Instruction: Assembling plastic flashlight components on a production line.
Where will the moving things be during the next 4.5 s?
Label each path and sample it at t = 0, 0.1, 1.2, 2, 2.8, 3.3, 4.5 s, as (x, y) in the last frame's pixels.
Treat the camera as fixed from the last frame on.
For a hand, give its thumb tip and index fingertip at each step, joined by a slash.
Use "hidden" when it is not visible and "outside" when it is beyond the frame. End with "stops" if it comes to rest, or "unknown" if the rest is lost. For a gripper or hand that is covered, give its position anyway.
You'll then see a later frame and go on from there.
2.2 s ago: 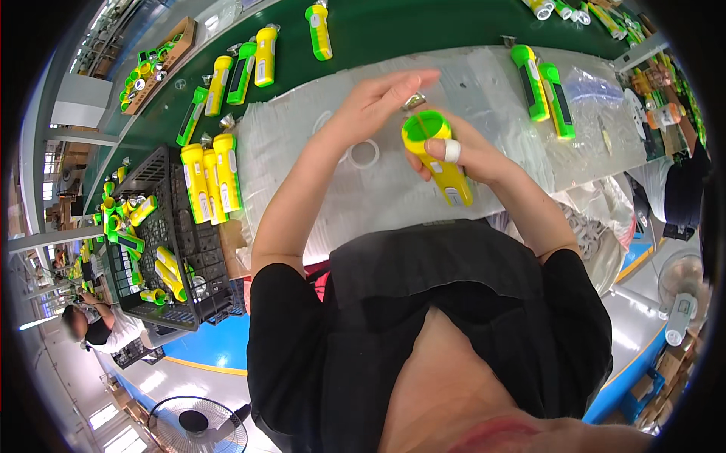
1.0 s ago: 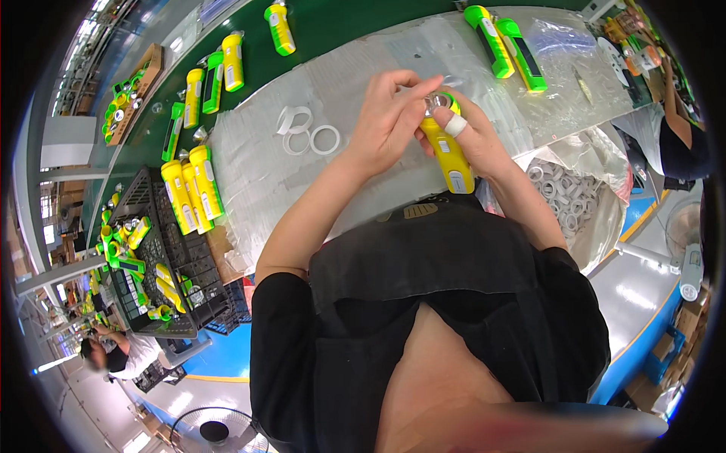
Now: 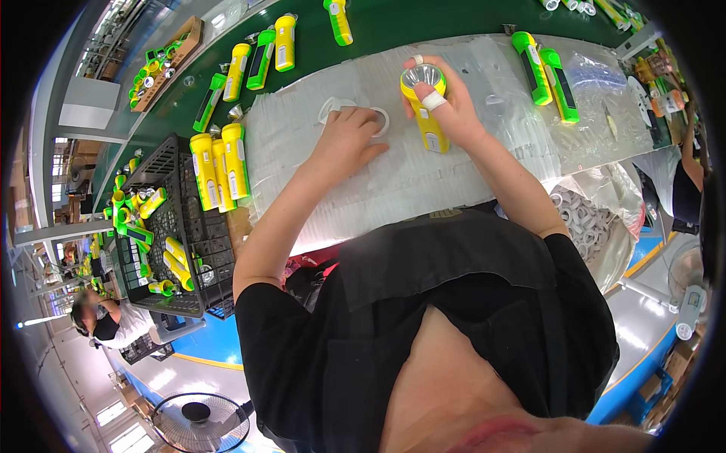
yellow and green flashlight: (428, 110) (429, 108) (447, 123) (451, 126) (449, 127) (444, 126) outside
yellow and green flashlight: (338, 20) (338, 20) (338, 20) (338, 20) (338, 20) (338, 20) (394, 25)
white plastic ring: (375, 121) (375, 119) (454, 86) (464, 79) (466, 77) (487, 121) outside
left hand: (378, 141)/(378, 127) (377, 140)/(377, 128) (464, 117)/(450, 82) (465, 105)/(452, 78) (465, 106)/(450, 80) (445, 151)/(447, 90) outside
right hand: (413, 86)/(407, 67) (415, 83)/(406, 65) (466, 90)/(449, 55) (455, 85)/(478, 64) (460, 99)/(463, 57) (459, 119)/(442, 86) (370, 40)/(368, 17)

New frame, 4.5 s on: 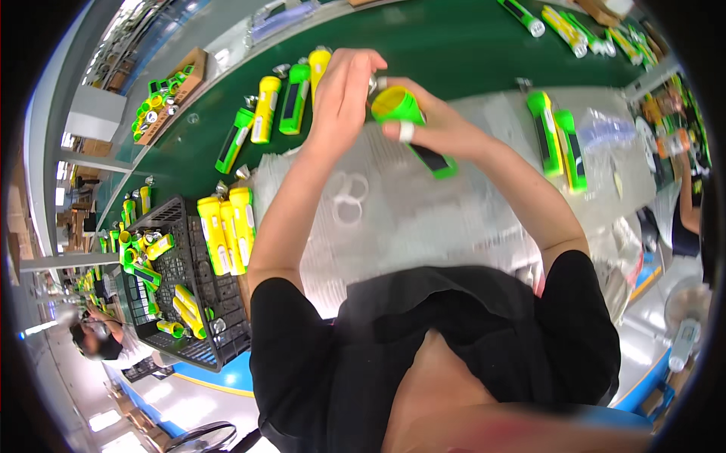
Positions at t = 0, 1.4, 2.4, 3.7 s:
yellow and green flashlight: (413, 130) (480, 265) (420, 199) (445, 202)
white plastic ring: (341, 186) (341, 186) (331, 174) (461, 158)
left hand: (360, 57)/(379, 66) (468, 235)/(485, 205) (340, 183)/(331, 173) (468, 186)/(456, 161)
right hand: (383, 126)/(379, 85) (475, 239)/(465, 217) (399, 183)/(394, 159) (468, 151)/(480, 132)

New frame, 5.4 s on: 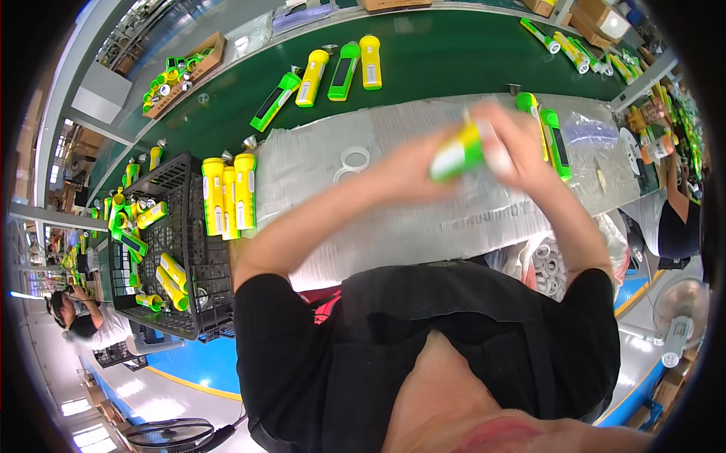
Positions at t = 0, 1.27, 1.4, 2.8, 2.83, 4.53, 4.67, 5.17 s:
yellow and green flashlight: (371, 62) (447, 220) (444, 223) (453, 217) (447, 217) (452, 175) stops
white plastic ring: (355, 159) (355, 159) (355, 159) (355, 159) (355, 159) (461, 143) (462, 144) (469, 143)
left hand: (456, 181)/(468, 121) (429, 123)/(453, 129) (438, 152)/(451, 149) (431, 181)/(448, 165) (426, 180)/(444, 165) (467, 170)/(461, 142) (468, 169)/(462, 143) (474, 159)/(467, 132)
right hand: (477, 131)/(466, 109) (450, 187)/(425, 191) (445, 192)/(423, 184) (434, 183)/(422, 175) (429, 182)/(417, 174) (479, 148)/(468, 125) (479, 147)/(472, 127) (461, 157)/(472, 115)

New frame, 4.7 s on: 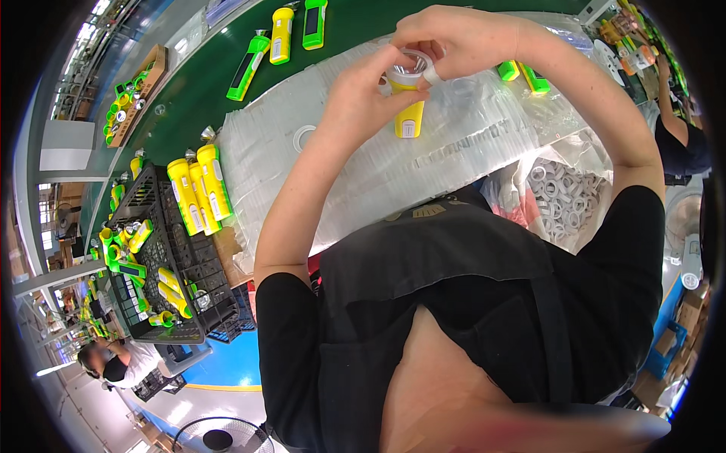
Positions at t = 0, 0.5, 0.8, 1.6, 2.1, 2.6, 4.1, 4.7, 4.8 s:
yellow and green flashlight: (408, 104) (410, 104) (414, 104) (412, 104) (383, 26) outside hidden hidden hidden
yellow and green flashlight: (314, 22) (314, 22) (314, 22) (314, 22) (314, 22) (341, 11) (505, 139) (401, 146) (385, 140)
white plastic ring: (408, 68) (412, 64) (416, 56) (421, 60) outside outside hidden hidden hidden
left hand: (423, 94)/(408, 68) (428, 82)/(411, 55) (429, 82)/(411, 59) (430, 92)/(414, 33) (390, 45)/(376, 19) (350, 22)/(325, 2) (460, 98)/(457, 72) (375, 114)/(388, 89) (363, 111)/(371, 85)
right hand: (430, 68)/(416, 50) (407, 79)/(411, 37) (417, 78)/(433, 50) (422, 66)/(419, 44) (387, 6)/(387, 5) outside (509, 96)/(487, 88) (375, 108)/(359, 108) (363, 105)/(348, 98)

